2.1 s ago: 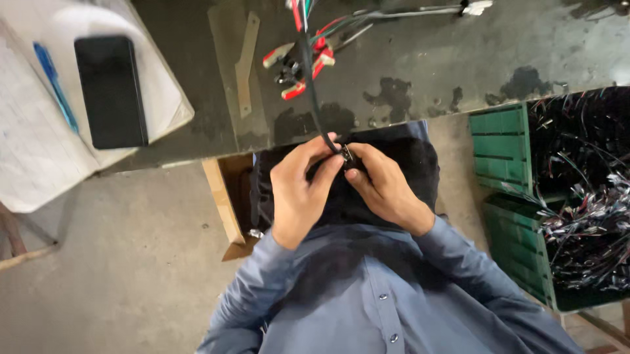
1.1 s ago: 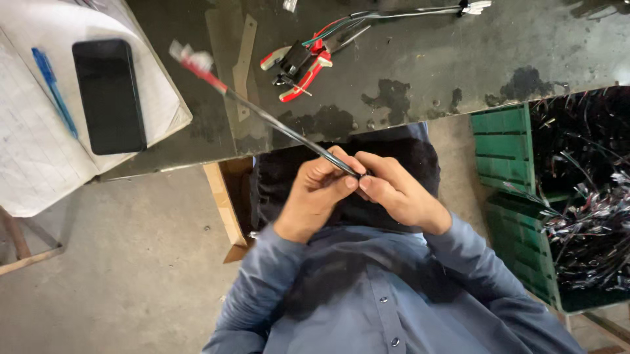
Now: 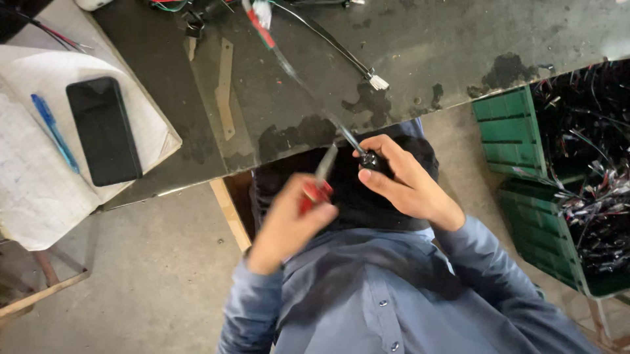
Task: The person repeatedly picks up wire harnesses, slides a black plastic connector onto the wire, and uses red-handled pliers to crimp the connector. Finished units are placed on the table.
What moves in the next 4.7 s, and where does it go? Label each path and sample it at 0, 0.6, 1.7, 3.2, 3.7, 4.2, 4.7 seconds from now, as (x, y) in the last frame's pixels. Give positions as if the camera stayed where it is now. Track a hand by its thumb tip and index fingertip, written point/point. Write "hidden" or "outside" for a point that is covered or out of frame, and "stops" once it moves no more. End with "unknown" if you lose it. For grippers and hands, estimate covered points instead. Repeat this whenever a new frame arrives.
red-handled needle-nose pliers: (319, 187) (335, 182) (343, 173) (311, 133) (314, 76) (305, 84) (305, 84)
black-sleeved wire harness: (308, 93) (301, 110) (304, 100) (506, 69) hidden hidden hidden
black-sleeved wire harness: (320, 33) (320, 33) (320, 33) (320, 33) (387, 139) (381, 172) (244, 158)
left hand: (329, 199)/(322, 180) (333, 193)/(327, 179) (347, 178)/(334, 170) (312, 149)/(301, 132) (318, 111)/(325, 82) (359, 192)/(363, 190) (259, 173)/(288, 177)
right hand: (359, 174)/(357, 153) (353, 173)/(348, 150) (354, 168)/(361, 153) (429, 86)/(471, 51) (475, 161)/(468, 143) (418, 115)/(399, 137) (333, 198)/(338, 181)

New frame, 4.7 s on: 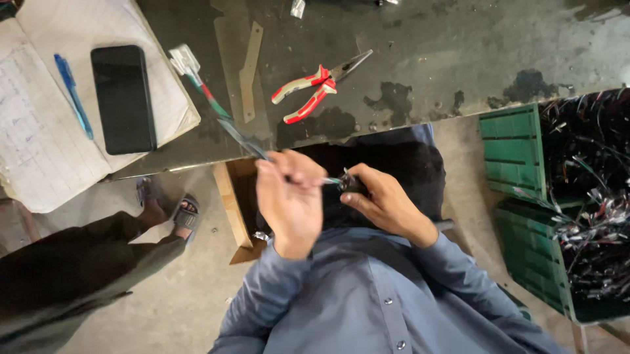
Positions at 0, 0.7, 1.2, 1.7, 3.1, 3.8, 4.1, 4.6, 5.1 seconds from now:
red-handled needle-nose pliers: (325, 80) (325, 80) (325, 80) (325, 80) (366, 179) (344, 188) (345, 185) (353, 191) (338, 182)
black-sleeved wire harness: (258, 151) (280, 145) (277, 133) (271, 177) (318, 127) (311, 123) (311, 117) (294, 184) (475, 120)
left hand: (273, 168)/(301, 174) (340, 179)/(330, 157) (344, 182)/(332, 158) (358, 191)/(358, 169) (372, 190)/(369, 173) (351, 197)/(338, 187) (353, 195)/(342, 181) (358, 183)/(359, 169) (341, 184)/(326, 174)
right hand: (340, 198)/(347, 181) (346, 190)/(347, 162) (349, 193)/(346, 164) (360, 198)/(365, 179) (382, 186)/(376, 157) (365, 179)/(360, 157) (369, 178)/(375, 154) (376, 228)/(373, 198) (472, 145)/(475, 130)

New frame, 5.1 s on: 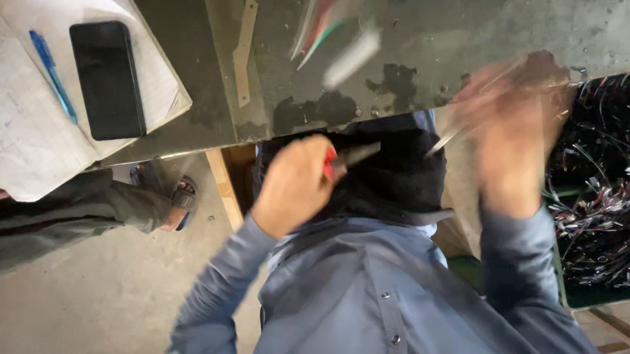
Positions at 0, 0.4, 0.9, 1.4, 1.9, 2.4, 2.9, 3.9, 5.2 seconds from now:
red-handled needle-nose pliers: (336, 163) (307, 28) stops
black-sleeved wire harness: hidden hidden hidden hidden hidden hidden (403, 127) (320, 119) (362, 74)
left hand: (338, 167)/(323, 156) (303, 19)/outside (323, 83)/(312, 42) (323, 86)/(316, 49) (316, 34)/outside outside (377, 163)/(381, 149) (303, 155)/(330, 166) (338, 140)/(329, 110)
right hand: (474, 125)/(477, 109) (414, 127)/(445, 99) outside (423, 19)/outside (409, 3)/outside (356, 154)/(362, 128) (423, 103)/(399, 115) (350, 171)/(338, 163) (355, 176)/(358, 151)

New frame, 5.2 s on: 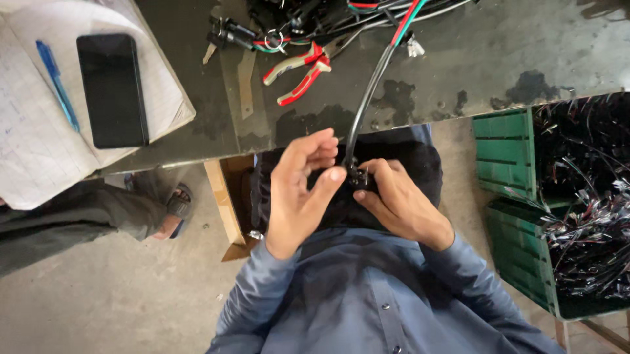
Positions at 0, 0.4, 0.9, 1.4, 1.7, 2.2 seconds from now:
red-handled needle-nose pliers: (318, 58) (318, 58) (318, 58) (318, 58) (318, 58) (313, 118)
black-sleeved wire harness: (368, 96) (354, 92) (294, 113) (283, 128) (282, 153) (344, 72)
left hand: (347, 166)/(338, 136) (352, 181)/(343, 163) (348, 182)/(337, 161) (354, 192)/(359, 171) (367, 192)/(373, 184) (322, 137)/(309, 131)
right hand: (359, 196)/(362, 171) (355, 194)/(354, 167) (352, 194)/(348, 166) (358, 190)/(363, 175) (367, 200)/(369, 193) (378, 159)/(376, 140)

